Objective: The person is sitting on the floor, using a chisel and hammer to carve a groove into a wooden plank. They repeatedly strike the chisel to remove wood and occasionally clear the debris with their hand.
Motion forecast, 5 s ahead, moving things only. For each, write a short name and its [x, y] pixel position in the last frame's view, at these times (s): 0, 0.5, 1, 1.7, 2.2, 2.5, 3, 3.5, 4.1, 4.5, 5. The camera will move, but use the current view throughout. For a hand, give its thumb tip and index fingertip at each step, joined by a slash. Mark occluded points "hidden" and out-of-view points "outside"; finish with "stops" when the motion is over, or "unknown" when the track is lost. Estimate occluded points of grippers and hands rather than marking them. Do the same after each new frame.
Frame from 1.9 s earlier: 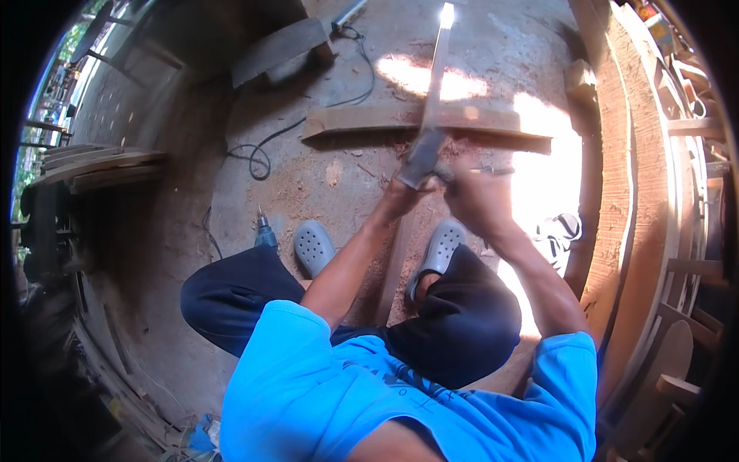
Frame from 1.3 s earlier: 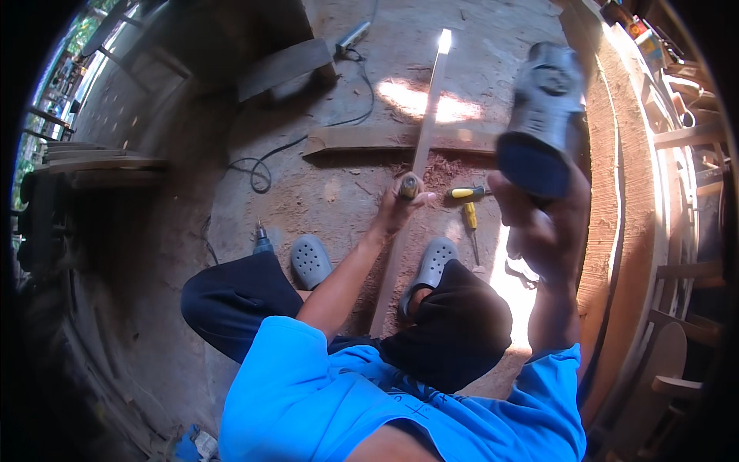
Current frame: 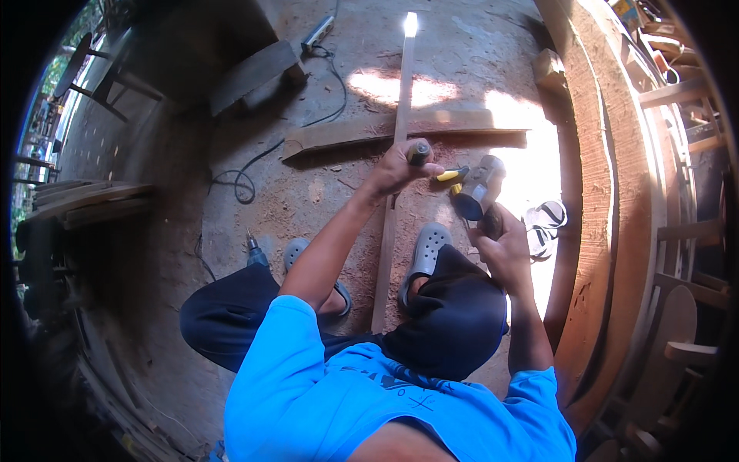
short sledge hammer with wooden handle: [483, 199] [596, 181] [439, 157] [546, 187] [421, 183] [483, 178] [520, 192] [542, 179] [477, 194] [435, 187] [420, 187]
wide chisel with dark olive handle: [416, 156] [413, 174] [402, 172] [410, 181] [414, 158] [417, 146] [414, 185] [410, 151] [427, 181] [420, 179] [413, 177]
left hand: [443, 172]/[426, 167] [433, 191]/[423, 185] [425, 189]/[417, 182] [430, 197]/[417, 192] [422, 181]/[425, 168] [435, 162]/[424, 158] [432, 200]/[426, 194] [433, 170]/[420, 166] [439, 197]/[434, 191] [423, 200]/[425, 189] [413, 197]/[413, 185]
right hand: [472, 233]/[478, 223] [523, 190]/[536, 162] [443, 188]/[446, 173] [498, 202]/[506, 181] [434, 208]/[437, 195] [473, 208]/[475, 192] [472, 208]/[478, 193] [495, 207]/[509, 197] [459, 210]/[464, 201] [440, 210]/[447, 198] [434, 207]/[438, 198]

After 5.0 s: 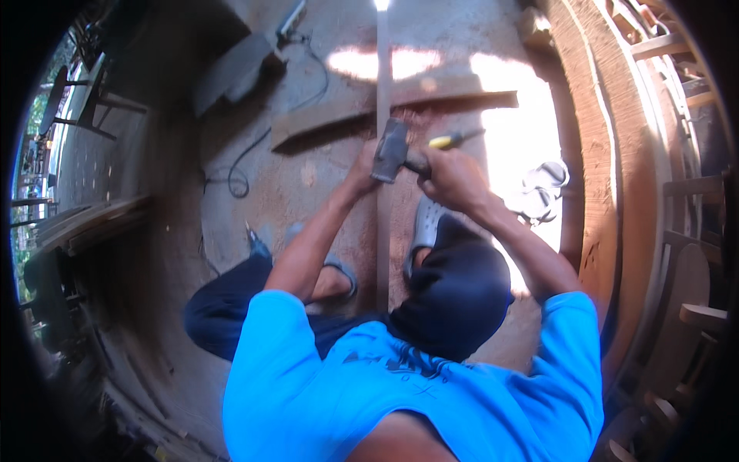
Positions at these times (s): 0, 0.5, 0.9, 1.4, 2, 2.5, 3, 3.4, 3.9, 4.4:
short sledge hammer with wooden handle: [402, 155] [515, 127] [475, 108] [460, 169] [480, 207] [472, 215] [474, 223] [477, 234] [477, 227] [475, 180]
wide chisel with dark olive handle: [398, 148] [391, 148] [393, 139] [358, 108] [322, 182] [330, 178] stops
narrow chisel with yellow and black handle: [454, 139] [454, 139] [454, 139] [454, 139] [454, 139] [441, 110] [334, 120] [336, 95] [347, 116] [374, 157]
left hand: [403, 168]/[402, 156] [413, 159]/[403, 154] [414, 148]/[405, 144] [383, 88]/[372, 94] [346, 172]/[340, 156] [373, 141]/[369, 137] [316, 121]/[321, 122] [331, 107]/[334, 109] [364, 137]/[353, 139] [399, 178]/[388, 170]
right hand: [424, 176]/[429, 166] [454, 149]/[457, 142] [464, 155]/[459, 137] [459, 196]/[462, 187] [479, 176]/[483, 167] [452, 136]/[453, 121] [478, 212]/[489, 219] [472, 253]/[483, 246] [476, 246]/[477, 248] [474, 208]/[474, 198]

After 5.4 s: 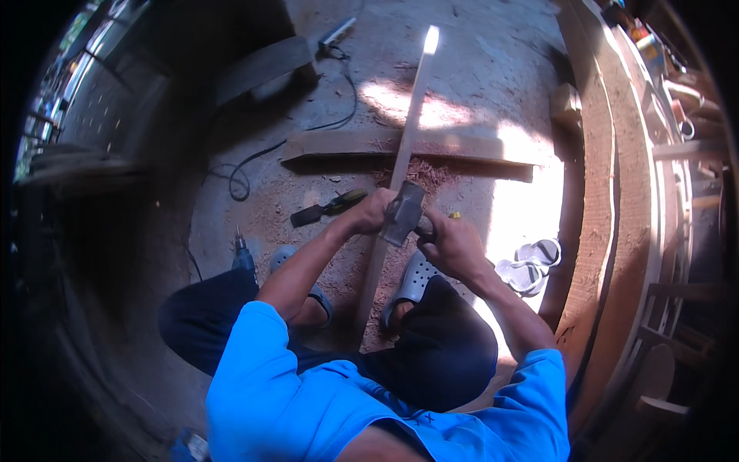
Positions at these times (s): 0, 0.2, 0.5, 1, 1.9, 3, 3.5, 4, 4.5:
short sledge hammer with wooden handle: [410, 219] [473, 208] [442, 253] [462, 246] hidden hidden hidden [433, 233] [429, 230]
narrow chisel with yellow and black handle: [400, 205] [405, 199] [405, 202] [389, 243] [405, 189] [408, 157] [413, 158] [406, 183] [408, 141]
left hand: [410, 226]/[411, 216] [422, 218]/[414, 212] [420, 222]/[414, 216] [417, 249]/[402, 239] [425, 182]/[414, 187] [431, 155]/[421, 165] [432, 175]/[420, 173] [430, 188]/[419, 183] [433, 130]/[424, 136]
right hand: [423, 241]/[423, 217] [464, 222]/[477, 202] [441, 220]/[443, 211] [457, 264]/[464, 255] unknown

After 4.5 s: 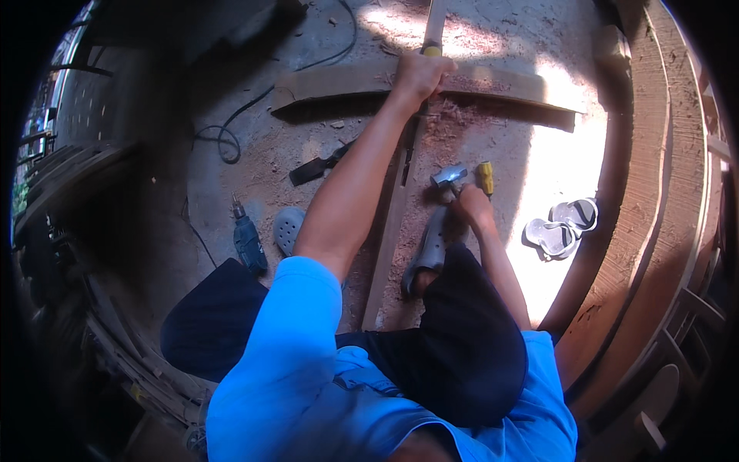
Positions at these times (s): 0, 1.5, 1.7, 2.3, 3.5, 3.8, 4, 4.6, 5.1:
short sledge hammer with wooden handle: [454, 185] [521, 154] [524, 163] [502, 179] [414, 181] [468, 187] [431, 152] [476, 187] [468, 178]
narrow chisel with yellow and black handle: [426, 79] [461, 93] [458, 96] [412, 123] [420, 134] [421, 136] [420, 144] [416, 169] [426, 108]
left hand: [460, 65]/[447, 72] [487, 114]/[472, 103] [487, 113]/[470, 106] [446, 144]/[432, 139] [444, 149]/[446, 129] [444, 166]/[447, 137] [439, 177]/[436, 146] [455, 143]/[440, 151] [462, 114]/[447, 123]
right hand: [460, 198]/[464, 197] [502, 176]/[504, 158] [501, 182]/[507, 166] [507, 198]/[500, 153] [451, 171]/[445, 141] [447, 178]/[457, 145] [451, 165]/[450, 139] [469, 207]/[474, 202] [461, 191]/[463, 184]

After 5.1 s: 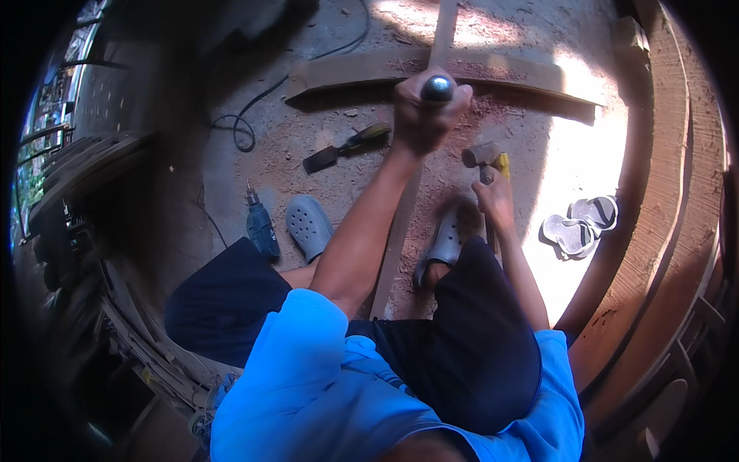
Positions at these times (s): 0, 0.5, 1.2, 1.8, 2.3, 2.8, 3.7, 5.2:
short sledge hammer with wooden handle: [484, 169] [478, 166] [472, 156] [473, 143] [479, 149] stops
narrow chisel with yellow and black handle: [435, 92] [439, 89] [440, 61] [435, 62] [431, 77] [438, 64] [443, 73] [471, 111]
left hand: [471, 97]/[456, 107] [473, 88]/[456, 98] [477, 39]/[457, 60] [471, 43]/[455, 60] [437, 126]/[403, 101] [436, 130]/[413, 121] [423, 166]/[399, 166] [364, 121]/[375, 126]
right hand: [477, 182]/[479, 175] [473, 182]/[475, 176] [466, 167]/[473, 167] [466, 156]/[481, 152] [442, 10]/outside [424, 34]/[452, 11] [438, 34]/[434, 53] [472, 69]/[472, 79]

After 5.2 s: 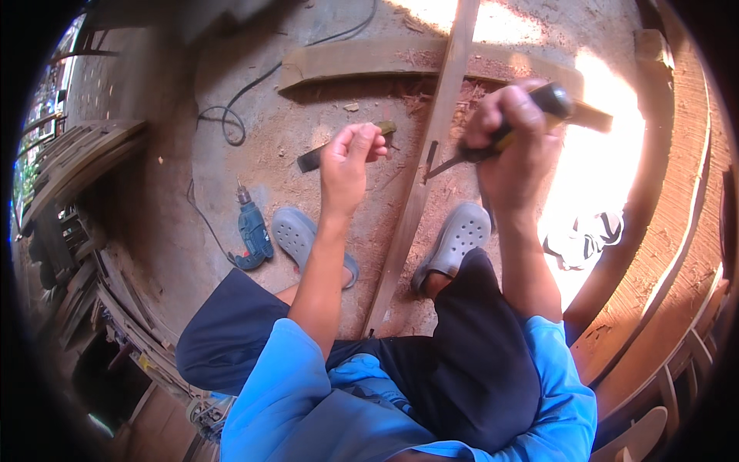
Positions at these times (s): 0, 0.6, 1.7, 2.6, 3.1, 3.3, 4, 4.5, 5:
short sledge hammer with wooden handle: [498, 173] [498, 173] [498, 173] [498, 173] [498, 173] [498, 173] [498, 173] [490, 155] [530, 145]
narrow chisel with yellow and black handle: [499, 133] hidden [439, 220] [406, 227] [408, 222] [442, 187] [446, 288] [373, 136] [418, 137]
left hand: [367, 125]/[380, 130] [524, 132]/[503, 124] [448, 225]/[461, 207] [392, 251]/[376, 230] [414, 246]/[405, 244] [433, 237]/[422, 207] [464, 324]/[464, 301] [411, 141]/[392, 118] [451, 157]/[440, 136]
right hand: [512, 89]/[508, 98] [426, 144]/[440, 128] [411, 237]/[414, 216] [415, 251]/[406, 233] [404, 220]/[406, 234] [445, 187]/[429, 211] [438, 246]/[423, 265] [482, 175]/[500, 171] [516, 160]/[524, 151]

